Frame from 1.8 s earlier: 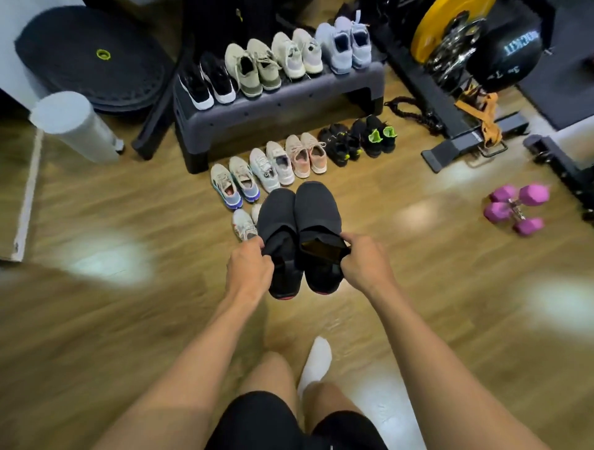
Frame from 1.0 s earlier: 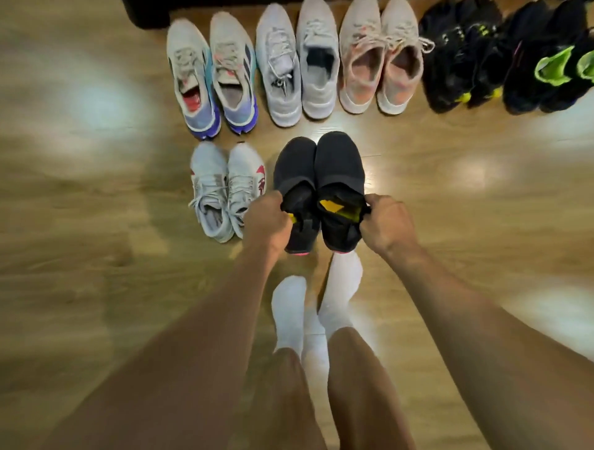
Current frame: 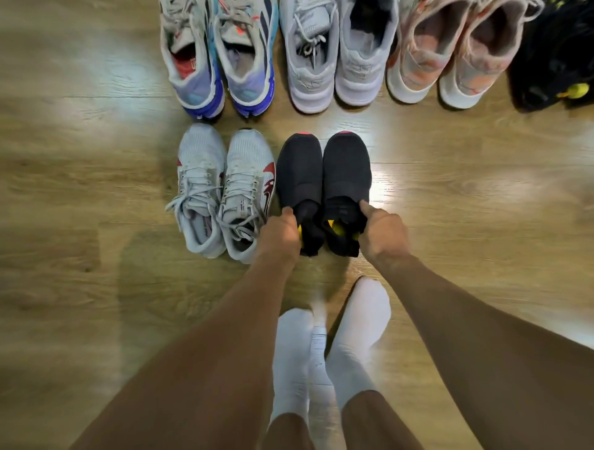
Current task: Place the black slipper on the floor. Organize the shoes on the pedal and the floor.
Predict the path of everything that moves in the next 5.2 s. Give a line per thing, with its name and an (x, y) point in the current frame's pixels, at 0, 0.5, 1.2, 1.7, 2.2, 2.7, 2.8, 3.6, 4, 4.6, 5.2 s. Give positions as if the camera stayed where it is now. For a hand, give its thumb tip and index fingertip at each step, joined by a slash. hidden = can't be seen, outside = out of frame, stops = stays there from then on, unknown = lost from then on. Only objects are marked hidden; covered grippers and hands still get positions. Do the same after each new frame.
left hand: (284, 233)/(287, 215) (287, 171)/(281, 113) unknown
right hand: (372, 231)/(365, 199) (362, 152)/(374, 116) unknown

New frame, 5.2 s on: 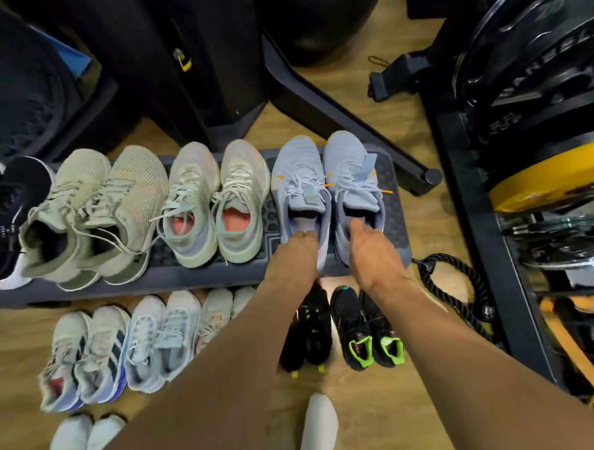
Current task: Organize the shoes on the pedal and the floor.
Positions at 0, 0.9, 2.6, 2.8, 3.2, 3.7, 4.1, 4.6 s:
light blue sneaker: (302, 197) (301, 243) hidden hidden hidden hidden hidden hidden
light blue sneaker: (355, 193) (356, 241) hidden hidden hidden hidden hidden hidden
black and yellow toe shoe: (294, 343) (294, 343) (283, 320) (283, 324) (292, 331) stops
beige and peach sneaker: (213, 317) (213, 317) (213, 317) (213, 317) (214, 327) (220, 328) (230, 329) (230, 329)
beige and peach sneaker: (243, 299) (243, 299) (243, 299) (243, 299) (247, 324) (252, 323) (261, 328) (261, 328)
left hand: (304, 258)/(307, 245) (383, 388)/(375, 364) (291, 367)/(290, 363) (299, 378)/(298, 370) (223, 379)/(217, 361) (226, 370)/(224, 355) (171, 387)/(166, 372) (147, 388)/(146, 371)
right hand: (363, 250)/(353, 234) (388, 380)/(389, 363) (307, 365)/(308, 362) (304, 367)/(305, 354) (242, 376)/(237, 364) (237, 373)/(239, 359) (179, 397)/(178, 375) (162, 394)/(163, 376)

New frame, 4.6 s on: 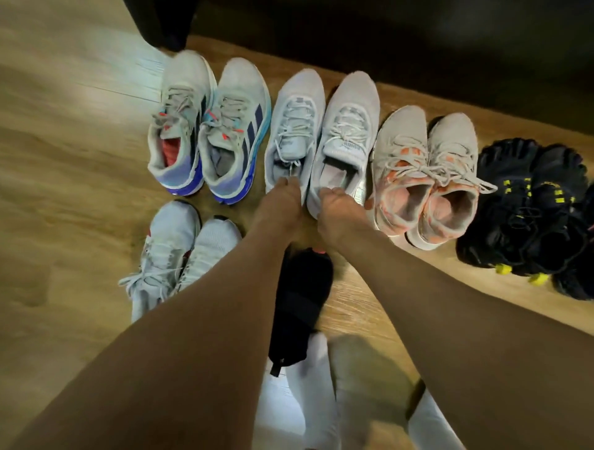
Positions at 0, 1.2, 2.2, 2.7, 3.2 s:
plain white sneaker: (295, 135) (309, 150) stops
plain white sneaker: (346, 139) (359, 159) stops
striped running shoe with blue heel: (181, 122) (172, 119) (170, 168) stops
striped running shoe with blue heel: (235, 130) (227, 125) (219, 171) stops
white running shoe with red logo: (162, 260) (162, 260) (158, 261) (152, 277) (152, 277)
white running shoe with red logo: (210, 249) (210, 249) (208, 270) (200, 283) (197, 295)
left hand: (294, 199)/(291, 178) (177, 183)/(166, 164) (155, 337)/(157, 305) (169, 353)/(171, 333) (255, 379)/(265, 351)
right hand: (324, 213)/(321, 191) (211, 204)/(207, 178) (170, 371)/(166, 336) (186, 373)/(182, 351) (282, 375)/(279, 354)

